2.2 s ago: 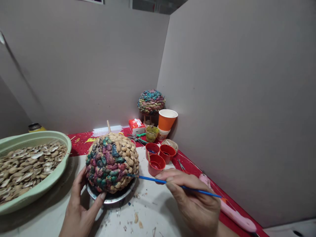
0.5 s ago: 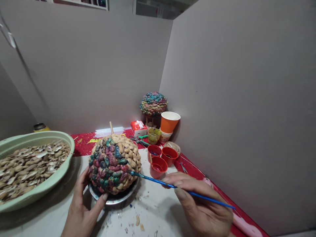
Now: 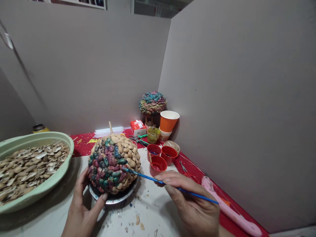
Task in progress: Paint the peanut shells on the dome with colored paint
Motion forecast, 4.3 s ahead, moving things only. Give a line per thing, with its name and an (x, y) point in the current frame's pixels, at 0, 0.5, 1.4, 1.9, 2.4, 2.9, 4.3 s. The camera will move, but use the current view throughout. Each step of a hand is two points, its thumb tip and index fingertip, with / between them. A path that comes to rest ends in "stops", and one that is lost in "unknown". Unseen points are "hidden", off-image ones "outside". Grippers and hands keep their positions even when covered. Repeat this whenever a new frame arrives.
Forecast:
blue paintbrush: (172, 186) (181, 193) (183, 204) (181, 203) (183, 204) (185, 205) (176, 208)
right hand: (167, 185)/(166, 185) (172, 189)/(170, 188) (173, 193)/(167, 199) (174, 195)/(168, 199) (175, 194)/(169, 198) (176, 194)/(170, 201) (172, 204)/(171, 214)

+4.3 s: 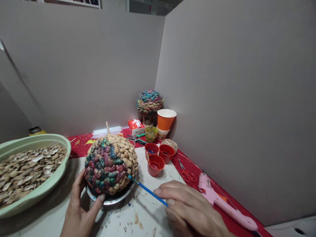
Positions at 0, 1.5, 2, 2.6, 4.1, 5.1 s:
blue paintbrush: (170, 207) (184, 165) (165, 158) (170, 155) (174, 204) (174, 193)
right hand: (167, 203)/(165, 213) (177, 161)/(177, 170) (162, 156)/(164, 165) (167, 149)/(170, 157) (169, 200)/(162, 202) (167, 190)/(163, 197)

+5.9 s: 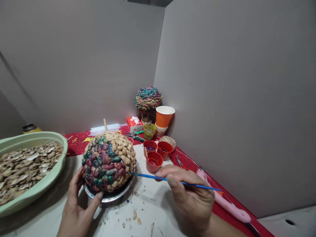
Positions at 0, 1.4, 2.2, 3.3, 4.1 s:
blue paintbrush: (177, 182) (176, 180) (199, 186) (173, 195) (167, 197)
right hand: (168, 177)/(166, 183) (168, 175)/(164, 181) (198, 187)/(197, 184) (166, 192)/(159, 191) (162, 198)/(152, 194)

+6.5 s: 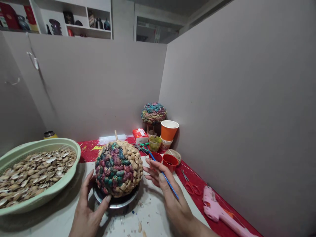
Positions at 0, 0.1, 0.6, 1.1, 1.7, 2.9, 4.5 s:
blue paintbrush: (161, 172) (163, 173) (167, 176) (168, 174) (171, 177) (195, 186) (170, 159)
partly painted peanut shell dome: (118, 169) (119, 169) (118, 169) (120, 176) (122, 176) (123, 172) (120, 171)
shallow metal bowl: (117, 197) (117, 198) (117, 199) (116, 200) (113, 201) (114, 203) (119, 207)
left hand: (106, 193)/(91, 172) (105, 193)/(90, 173) (99, 191)/(83, 172) (98, 201)/(83, 178) (108, 207)/(89, 176) (114, 204)/(90, 173) (109, 207)/(85, 176)
right hand: (160, 174)/(150, 163) (162, 175)/(152, 163) (166, 179)/(156, 167) (169, 178)/(158, 170) (171, 176)/(160, 169) (189, 185)/(177, 170) (164, 158)/(166, 151)

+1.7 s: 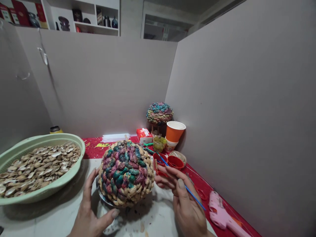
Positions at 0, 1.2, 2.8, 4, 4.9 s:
blue paintbrush: (178, 178) (206, 190) (176, 160) (170, 167) (186, 166)
partly painted peanut shell dome: (126, 174) (127, 170) (125, 169) (127, 166) (124, 160)
shallow metal bowl: (116, 199) (117, 200) (123, 205) (120, 194) (121, 190)
left hand: (111, 204)/(93, 172) (117, 202)/(94, 169) (112, 204)/(90, 172) (119, 188)/(98, 160) (118, 182)/(102, 158)
right hand: (178, 178)/(166, 170) (199, 189)/(186, 172) (169, 159)/(171, 152) (166, 165)/(167, 172) (183, 163)/(186, 166)

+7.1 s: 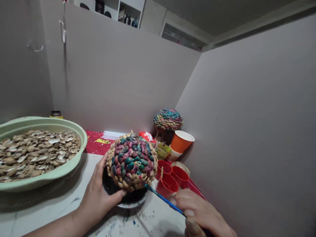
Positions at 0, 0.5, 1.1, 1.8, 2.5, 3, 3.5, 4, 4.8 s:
blue paintbrush: (180, 211) (186, 206) (190, 207) (181, 210) (178, 210) (198, 208) (211, 205) (207, 192) (216, 196)
left hand: (121, 185)/(107, 154) (121, 185)/(107, 154) (120, 185)/(107, 154) (120, 185)/(107, 155) (120, 186)/(107, 155) (120, 186)/(107, 155) (120, 185)/(106, 154) (120, 183)/(106, 153) (121, 177)/(105, 150)
right hand: (189, 219)/(182, 219) (194, 214)/(189, 214) (191, 210)/(188, 209) (184, 213)/(182, 213) (179, 213)/(173, 212) (187, 201)/(184, 201) (192, 194)/(189, 195) (190, 186)/(191, 182) (200, 191)/(198, 187)

